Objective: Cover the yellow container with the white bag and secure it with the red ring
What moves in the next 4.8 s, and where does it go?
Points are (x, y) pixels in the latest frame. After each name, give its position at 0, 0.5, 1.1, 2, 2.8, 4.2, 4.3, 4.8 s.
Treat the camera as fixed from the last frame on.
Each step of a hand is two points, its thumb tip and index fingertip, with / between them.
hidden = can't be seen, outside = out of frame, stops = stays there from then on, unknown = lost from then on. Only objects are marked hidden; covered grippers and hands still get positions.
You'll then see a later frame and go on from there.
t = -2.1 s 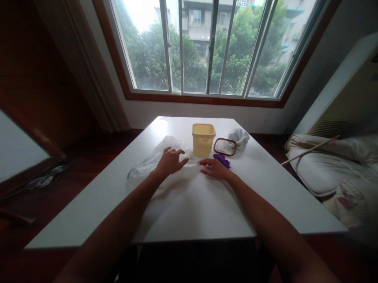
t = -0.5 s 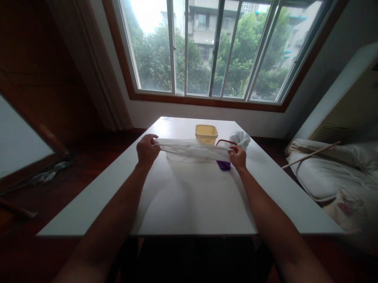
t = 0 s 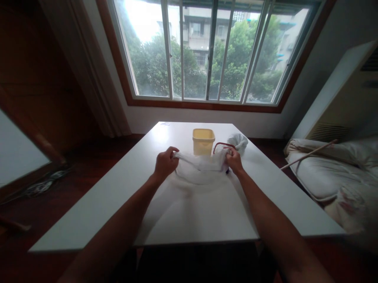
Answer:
translucent white bag: (201, 167) (193, 172) (193, 173) (203, 161) (203, 166) (199, 168) (198, 168) (198, 162)
left hand: (174, 157)/(178, 153) (195, 181)/(194, 154) (192, 175)/(191, 167) (190, 174)/(189, 164) (184, 163)/(189, 159) (188, 172)/(189, 170) (184, 170)/(185, 170) (167, 162)/(170, 162)
right hand: (225, 152)/(223, 148) (202, 173)/(201, 167) (203, 178)/(201, 165) (231, 149)/(231, 148) (198, 173)/(200, 153) (215, 168)/(207, 163) (220, 166)/(212, 163) (231, 160)/(227, 158)

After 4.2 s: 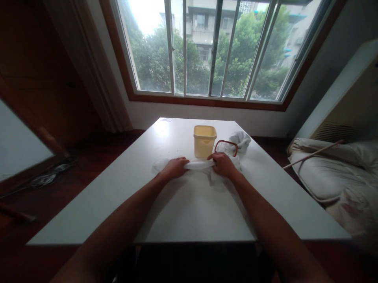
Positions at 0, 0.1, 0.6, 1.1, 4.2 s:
translucent white bag: (200, 166) (199, 166) (199, 160) (221, 162) (252, 186)
yellow plastic container: (204, 141) (204, 141) (204, 141) (204, 141) (203, 161)
left hand: (188, 169)/(189, 167) (185, 167)/(185, 167) (167, 159)/(170, 159) (189, 163)/(196, 155) (201, 174)/(206, 154)
right hand: (216, 166)/(207, 161) (221, 164)/(213, 161) (233, 159)/(228, 156) (206, 164)/(201, 161) (196, 174)/(196, 168)

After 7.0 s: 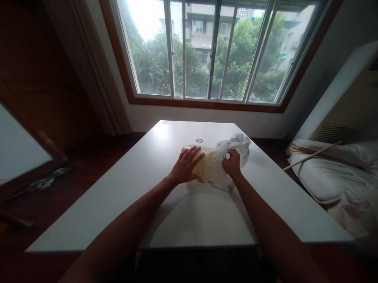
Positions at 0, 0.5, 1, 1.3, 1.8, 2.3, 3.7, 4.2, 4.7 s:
translucent white bag: (222, 164) (217, 162) (215, 162) (214, 163) (210, 162) (196, 149) (195, 156) stops
left hand: (200, 174)/(203, 154) (201, 174)/(205, 156) (202, 176)/(207, 159) (203, 176)/(208, 159) (200, 175)/(195, 148) (194, 164)/(185, 147) (179, 155)/(180, 158) (176, 150)/(174, 140) (181, 167)/(179, 157)
right hand: (222, 155)/(219, 153) (208, 163)/(209, 150) (206, 168)/(207, 159) (205, 168)/(204, 157) (223, 147)/(217, 143) (217, 152)/(210, 152) (207, 158)/(208, 151) (213, 153)/(211, 148) (209, 161)/(210, 168)

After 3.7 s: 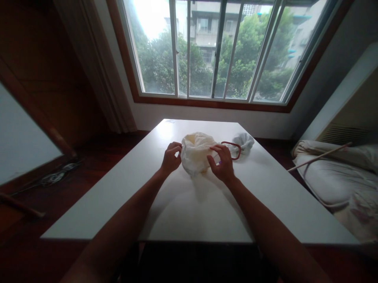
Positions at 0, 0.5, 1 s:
left hand: (181, 153)/(183, 156) (179, 147)/(177, 137) (184, 165)/(181, 155)
right hand: (209, 156)/(210, 149) (215, 152)/(214, 147) (211, 160)/(212, 167)

